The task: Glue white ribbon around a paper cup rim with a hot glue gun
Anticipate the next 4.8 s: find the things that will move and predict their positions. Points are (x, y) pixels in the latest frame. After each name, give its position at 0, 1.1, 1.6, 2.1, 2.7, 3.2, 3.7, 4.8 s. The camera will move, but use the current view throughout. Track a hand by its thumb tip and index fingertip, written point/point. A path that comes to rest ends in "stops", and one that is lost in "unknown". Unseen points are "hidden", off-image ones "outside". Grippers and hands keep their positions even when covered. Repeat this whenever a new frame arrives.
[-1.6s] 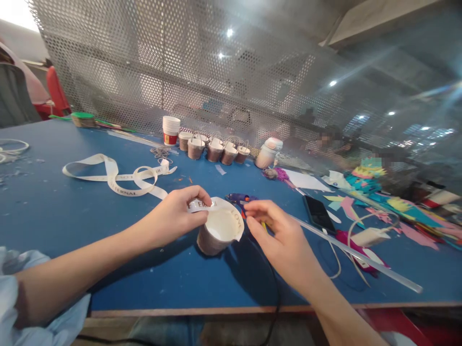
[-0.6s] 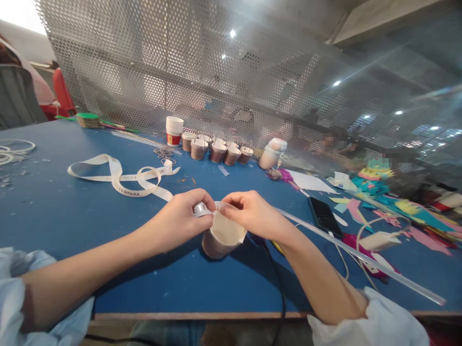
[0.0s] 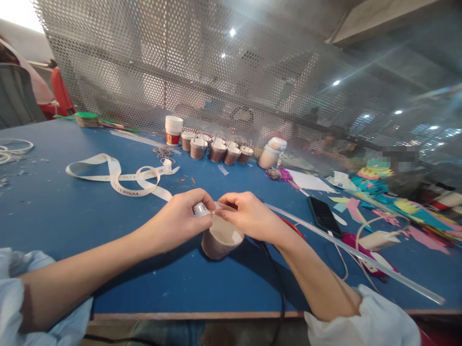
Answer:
white printed ribbon: (204, 209) (201, 209) (194, 212) (192, 207) (203, 207) (206, 203) (204, 204) (202, 204)
blue hot glue gun: (245, 203) (245, 203) (245, 203) (253, 206) (279, 201) (270, 248) (255, 244) (256, 241)
left hand: (210, 218)/(212, 215) (209, 216)/(212, 215) (196, 230)/(208, 200) (187, 213)/(188, 215) (207, 221)/(211, 215) (216, 211)/(215, 211) (214, 213)/(209, 213) (208, 217)/(206, 213)
right hand: (218, 210)/(216, 215) (242, 221)/(235, 207) (263, 225)/(260, 218) (244, 207)/(243, 213) (262, 212)/(254, 212) (257, 252)/(253, 251) (247, 248)/(247, 249) (247, 243)/(254, 254)

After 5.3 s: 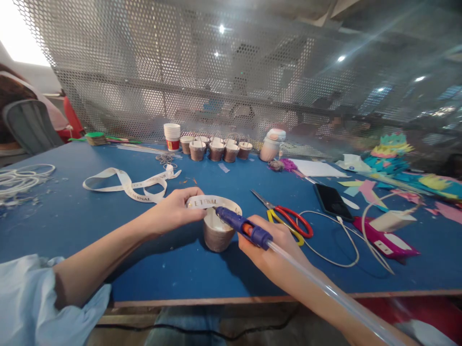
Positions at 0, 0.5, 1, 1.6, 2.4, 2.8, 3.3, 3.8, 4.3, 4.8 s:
brown paper cup with white inside: (219, 232) (218, 231) (218, 231) (218, 231) (217, 228) (216, 227) (202, 229) (202, 227) (219, 228) (221, 226)
blue hot glue gun: (244, 227) (244, 225) (243, 227) (240, 233) (234, 192) (237, 194) (233, 208) (224, 206) (237, 189) (239, 180)
left hand: (206, 213)/(204, 210) (205, 213)/(204, 209) (205, 213)/(203, 209) (208, 213)/(202, 212) (208, 209)/(202, 206) (208, 210)/(202, 204) (215, 204)/(209, 205) (212, 200)/(204, 203) (213, 208)/(206, 207) (207, 215)/(199, 215)
right hand: (243, 235)/(250, 244) (240, 234)/(247, 243) (239, 232)/(247, 244) (241, 240)/(246, 248) (229, 195)/(230, 197) (242, 199)/(253, 207) (237, 231)/(258, 239) (227, 214)/(221, 203) (238, 194)/(233, 187) (263, 209)/(259, 213)

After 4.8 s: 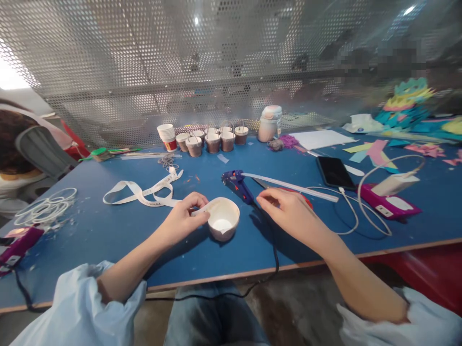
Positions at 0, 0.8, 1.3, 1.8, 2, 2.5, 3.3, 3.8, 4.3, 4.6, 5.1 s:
blue hot glue gun: (237, 184) (237, 184) (237, 184) (237, 184) (237, 184) (237, 184) (233, 180) (235, 182) (237, 181) (239, 181) (244, 178)
left hand: (210, 213)/(203, 214) (213, 207)/(206, 211) (213, 208)/(208, 211) (211, 210)/(209, 211) (211, 210)/(209, 210) (206, 211)/(205, 207) (186, 212)/(192, 209) (199, 199)/(191, 205) (195, 201)/(206, 205) (186, 211)/(195, 213) (209, 209)/(207, 213)
right hand: (260, 197)/(257, 201) (221, 202)/(219, 207) (221, 203)/(218, 207) (220, 208)/(216, 208) (216, 205)/(215, 210) (238, 195)/(234, 195) (235, 190)/(240, 189) (239, 191)/(237, 185) unknown

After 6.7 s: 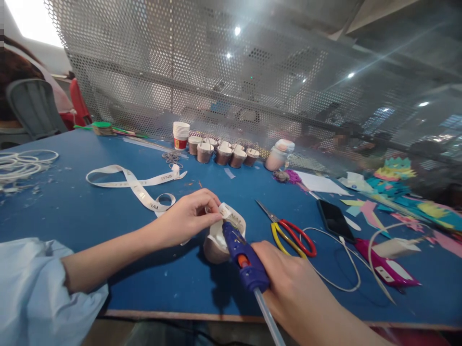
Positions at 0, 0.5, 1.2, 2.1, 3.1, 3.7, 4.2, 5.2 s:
brown paper cup with white inside: (218, 242) (218, 242) (218, 245) (222, 245) (224, 244) (234, 246) stops
white printed ribbon: (223, 210) (223, 211) (222, 214) (224, 213) (224, 214) (225, 218) (218, 222) (226, 219)
blue hot glue gun: (244, 258) (238, 262) (236, 267) (240, 272) (237, 263) (319, 261) (259, 215) (270, 212)
left hand: (222, 215)/(216, 221) (220, 216)/(214, 223) (221, 219)/(215, 225) (221, 218)/(215, 225) (221, 221)/(214, 228) (222, 218)/(214, 225) (220, 224)/(220, 226) (217, 223)/(218, 224)
right hand: (263, 264)/(253, 270) (261, 273)/(250, 273) (268, 282)/(251, 281) (258, 279)/(245, 278) (260, 278)/(248, 274) (282, 257)/(281, 266) (250, 217)/(246, 216) (238, 224)/(228, 223)

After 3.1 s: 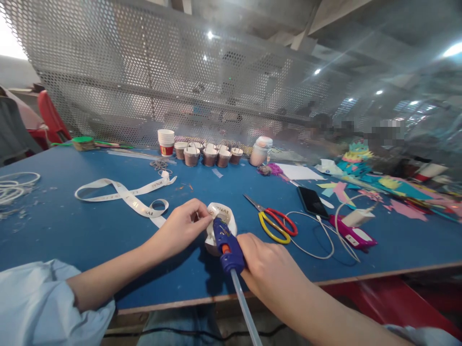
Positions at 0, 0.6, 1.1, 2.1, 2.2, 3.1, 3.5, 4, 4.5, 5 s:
brown paper cup with white inside: (217, 235) (226, 235) (226, 235) (225, 238) (225, 238) (225, 241) (224, 241) (224, 242) (221, 245) (226, 239)
white printed ribbon: (214, 210) (216, 212) (210, 217) (216, 214) (216, 214) (215, 215) (216, 214) (217, 216) (215, 217) (201, 214)
blue hot glue gun: (227, 246) (285, 230) (245, 206) (249, 201) stops
left hand: (212, 216)/(207, 223) (213, 213)/(207, 220) (212, 219)/(212, 220) (209, 218)/(210, 219) (209, 218)/(210, 219) (209, 217)/(210, 219) (208, 217)/(211, 218) (208, 218)/(211, 220) (207, 220)/(214, 225) (205, 218)/(210, 210)
right hand: (251, 258)/(240, 256) (264, 235)/(265, 244) (239, 210)/(235, 210) (228, 216)/(220, 217) (227, 216)/(220, 219) (225, 221)/(220, 225) (223, 216)/(219, 224) (224, 221)/(213, 216) (218, 223)/(216, 216) (263, 240)/(255, 246)

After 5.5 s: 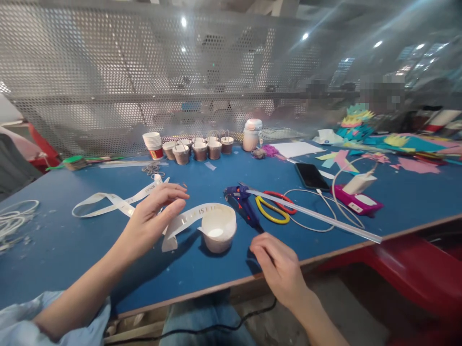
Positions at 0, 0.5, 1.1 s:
white printed ribbon: (186, 219) (185, 236) (178, 245)
left hand: (185, 200)/(189, 201) (213, 211)/(222, 209) (213, 212)/(216, 211)
right hand: (258, 243)/(255, 258) (250, 244)/(247, 249) (227, 220)/(219, 222)

